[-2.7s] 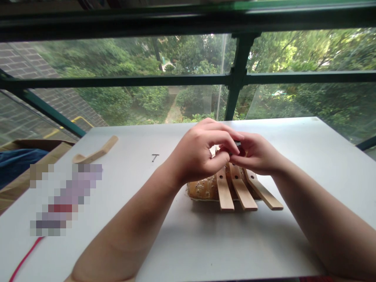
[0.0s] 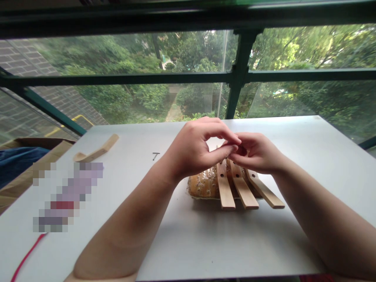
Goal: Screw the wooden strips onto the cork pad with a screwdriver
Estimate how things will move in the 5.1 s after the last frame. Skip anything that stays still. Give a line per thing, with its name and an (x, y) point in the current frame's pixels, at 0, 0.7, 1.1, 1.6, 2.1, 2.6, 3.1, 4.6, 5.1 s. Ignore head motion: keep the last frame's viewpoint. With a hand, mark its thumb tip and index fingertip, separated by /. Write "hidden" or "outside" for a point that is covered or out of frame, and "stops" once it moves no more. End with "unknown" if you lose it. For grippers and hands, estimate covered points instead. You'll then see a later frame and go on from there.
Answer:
left hand: (232, 146)/(239, 145) (234, 149)/(240, 148) (237, 151)/(243, 150) (234, 147)/(240, 146) (239, 151)/(246, 152) (241, 154)/(240, 148) (240, 154)/(241, 150) (234, 150)/(235, 148) (232, 150)/(236, 148)

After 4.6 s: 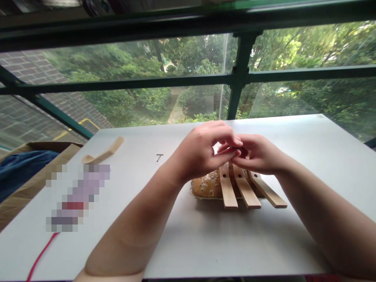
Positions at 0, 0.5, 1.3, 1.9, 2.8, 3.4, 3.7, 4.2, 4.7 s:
left hand: (236, 150)/(237, 149) (234, 151)/(237, 148) (232, 148)/(240, 147) (237, 149)/(234, 145) (238, 149)/(246, 146) (237, 146)/(244, 146) (237, 146)/(234, 144) (238, 147)/(236, 145) (237, 148)/(238, 149)

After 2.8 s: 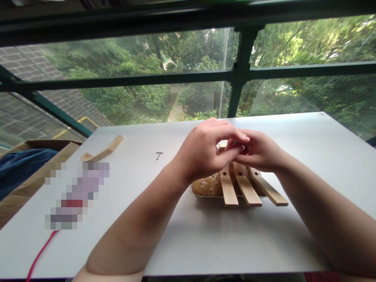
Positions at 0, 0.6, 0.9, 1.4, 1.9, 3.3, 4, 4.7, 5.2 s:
left hand: (239, 146)/(246, 144) (238, 144)/(245, 144) (238, 144)/(235, 142) (238, 145)/(237, 142) (237, 146)/(239, 147) (237, 148)/(241, 147) (237, 149)/(245, 150) (235, 149)/(245, 151) (235, 149)/(242, 151)

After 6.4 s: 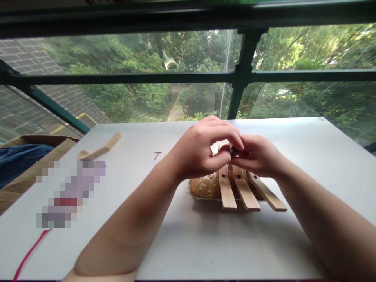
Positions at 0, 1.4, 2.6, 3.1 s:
left hand: (224, 149)/(242, 152) (206, 166)/(208, 152) stops
right hand: (229, 162)/(227, 155) (227, 160)/(235, 151) (228, 160)/(233, 155) (236, 158)/(227, 151)

